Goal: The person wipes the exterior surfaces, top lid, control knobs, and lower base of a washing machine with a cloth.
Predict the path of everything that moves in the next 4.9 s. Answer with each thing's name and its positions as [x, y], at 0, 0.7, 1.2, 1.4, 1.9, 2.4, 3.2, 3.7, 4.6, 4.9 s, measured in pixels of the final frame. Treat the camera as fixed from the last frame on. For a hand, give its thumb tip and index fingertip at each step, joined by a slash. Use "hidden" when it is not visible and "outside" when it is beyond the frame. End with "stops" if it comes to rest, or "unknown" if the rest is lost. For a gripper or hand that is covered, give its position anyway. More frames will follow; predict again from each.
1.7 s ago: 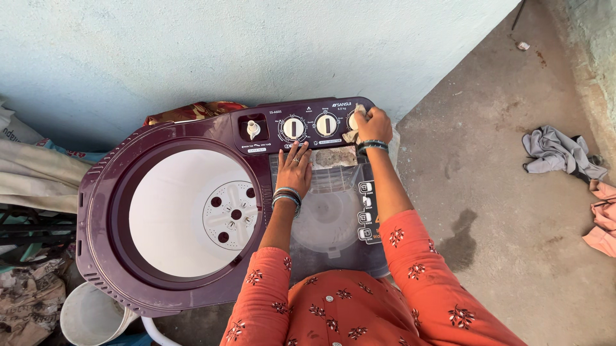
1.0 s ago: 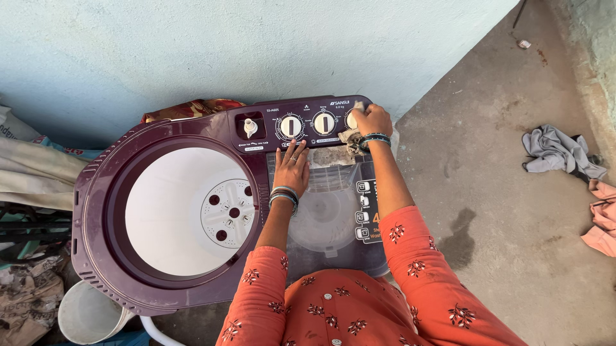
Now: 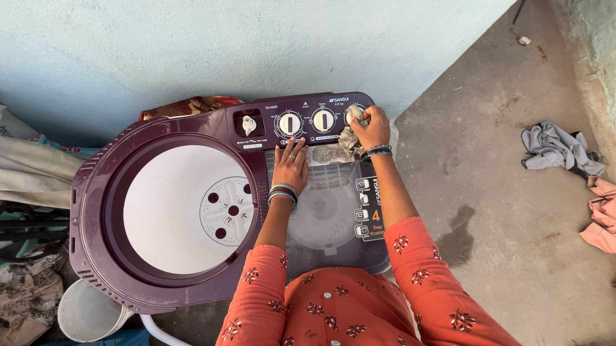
grey-beige wiping cloth: [351, 136] [353, 141] [355, 140] [354, 141] [352, 142] [347, 142] [341, 142] [345, 138] [345, 141] [337, 140]
right hand: [355, 119]/[367, 118] [355, 129]/[366, 121] [358, 129]/[364, 124] [359, 129]/[366, 125] [366, 124]/[372, 123] [356, 129]/[362, 128] [350, 131]/[354, 132] [355, 131]/[360, 131] [356, 133]/[360, 132] [345, 134]/[345, 131]

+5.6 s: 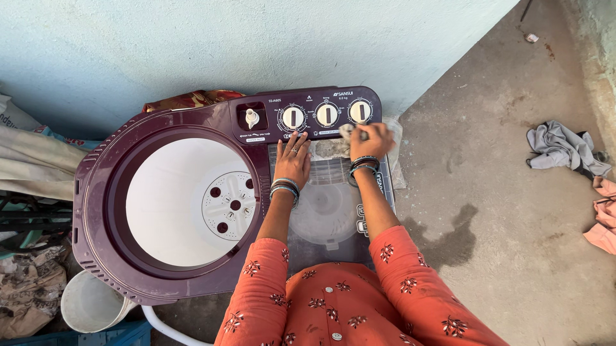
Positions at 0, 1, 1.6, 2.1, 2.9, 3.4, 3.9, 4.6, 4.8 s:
grey-beige wiping cloth: [346, 136] [342, 159] [340, 164] [338, 165] [358, 146] [362, 144] [357, 154] [356, 148] [359, 149]
left hand: [306, 155]/[308, 143] [330, 154]/[333, 151] [337, 150]/[336, 148] [322, 152]/[317, 150] [339, 143]/[340, 116] [348, 135]/[347, 111] [353, 123]/[351, 106] [338, 136]/[343, 118] [343, 142]/[345, 126]
right hand: [357, 129]/[359, 127] [355, 144]/[359, 126] [356, 152]/[353, 130] [354, 144]/[355, 142] [368, 101]/[364, 98] [363, 102]/[363, 100] [373, 124]/[372, 118] [373, 117]/[373, 113] [373, 108]/[371, 103]

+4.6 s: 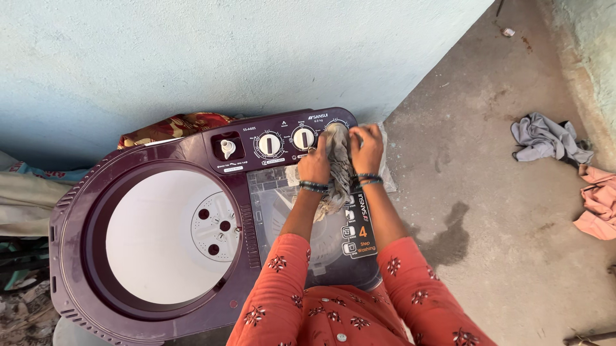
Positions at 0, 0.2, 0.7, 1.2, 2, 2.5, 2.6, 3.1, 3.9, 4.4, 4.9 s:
grey-beige wiping cloth: [339, 166] [341, 168] [333, 172] [345, 170] [335, 172] [331, 188] [328, 194] [313, 192] [313, 184] [331, 183] [277, 183]
left hand: [320, 153]/[323, 135] [325, 160]/[326, 144] [326, 136]/[331, 121] [325, 163]/[329, 145] [318, 156]/[323, 139] [321, 177]/[325, 164] [316, 180]/[323, 167] [279, 169]/[293, 161] [262, 179]/[259, 161] [304, 186]/[300, 163] [238, 193]/[227, 177]
right hand: [353, 135]/[353, 131] [353, 126]/[350, 121] [350, 156]/[346, 151] [356, 124]/[353, 122] [353, 138]/[351, 135] [326, 155]/[323, 156] [329, 163]/[328, 160] [331, 152]/[330, 148] [274, 175]/[275, 155] [342, 186]/[350, 159] [244, 197]/[238, 170]

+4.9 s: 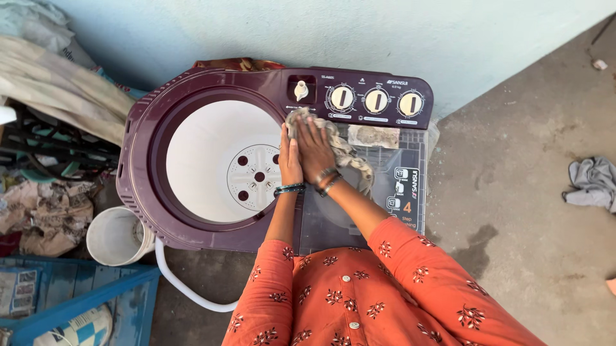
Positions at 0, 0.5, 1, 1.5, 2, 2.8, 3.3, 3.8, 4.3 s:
grey-beige wiping cloth: [330, 140] [300, 112] [344, 140] [344, 139] [371, 161] [432, 139] [401, 125] [402, 166] [403, 195]
left hand: [293, 141]/[283, 126] [287, 141]/[267, 127] [312, 150]/[310, 134] [304, 165]/[293, 142] [352, 194]/[346, 163] [412, 168]/[410, 148] [416, 177]/[400, 154] [427, 203]/[398, 198] [419, 211]/[402, 213]
right hand: [295, 148]/[297, 119] [274, 130]/[269, 108] [334, 155]/[328, 129] [320, 152]/[341, 130] [366, 182]/[382, 159] [420, 163]/[429, 139] [418, 133]/[412, 110] [416, 191]/[403, 171] [423, 205]/[409, 201]

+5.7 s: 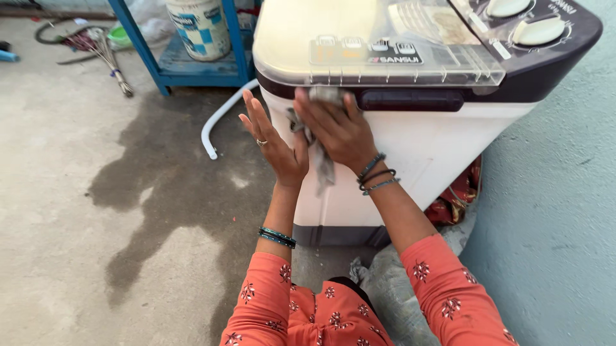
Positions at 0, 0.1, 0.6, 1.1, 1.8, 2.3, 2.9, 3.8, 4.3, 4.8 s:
grey-beige wiping cloth: [319, 120] [309, 121] [328, 117] [326, 107] [336, 118] [453, 137] [475, 131] [470, 148] [436, 145] [435, 200]
left hand: [293, 128]/[254, 103] [291, 124]/[263, 95] [296, 145]/[292, 115] [292, 136]/[278, 110] [321, 140]/[301, 109] [356, 146]/[348, 123] [351, 151]/[346, 130] [369, 174]/[366, 143] [383, 164]/[395, 142] [410, 204]/[424, 190]
right hand: [315, 122]/[300, 102] [308, 113]/[296, 90] [322, 131]/[309, 114] [318, 121]/[307, 102] [320, 135]/[314, 113] [429, 141]/[470, 131] [451, 142]/[477, 110] [453, 155]/[489, 149] [428, 155]/[466, 137] [399, 199]/[428, 191]

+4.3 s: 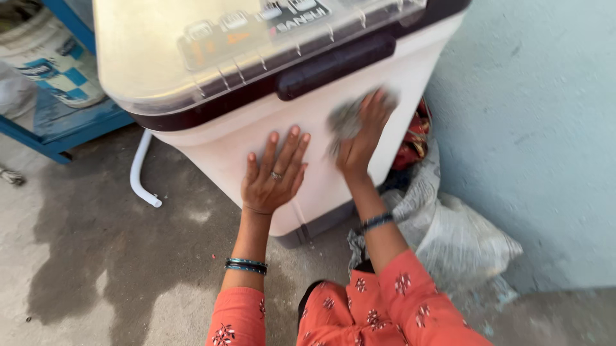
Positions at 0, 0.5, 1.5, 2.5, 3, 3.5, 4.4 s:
grey-beige wiping cloth: [350, 117] [376, 167] [381, 132] [395, 123] [367, 189] [384, 148] [387, 161]
left hand: [304, 161]/[306, 133] [352, 186]/[359, 166] [358, 168]/[371, 143] [370, 139]/[389, 113] [365, 141]/[383, 115] [368, 142]/[384, 114] [374, 139]/[389, 118]
right hand: [346, 132]/[377, 97] [342, 180]/[366, 161] [340, 147]/[371, 128] [368, 145]/[385, 117] [355, 192]/[373, 177] [359, 162]/[389, 137] [373, 170]/[396, 148]

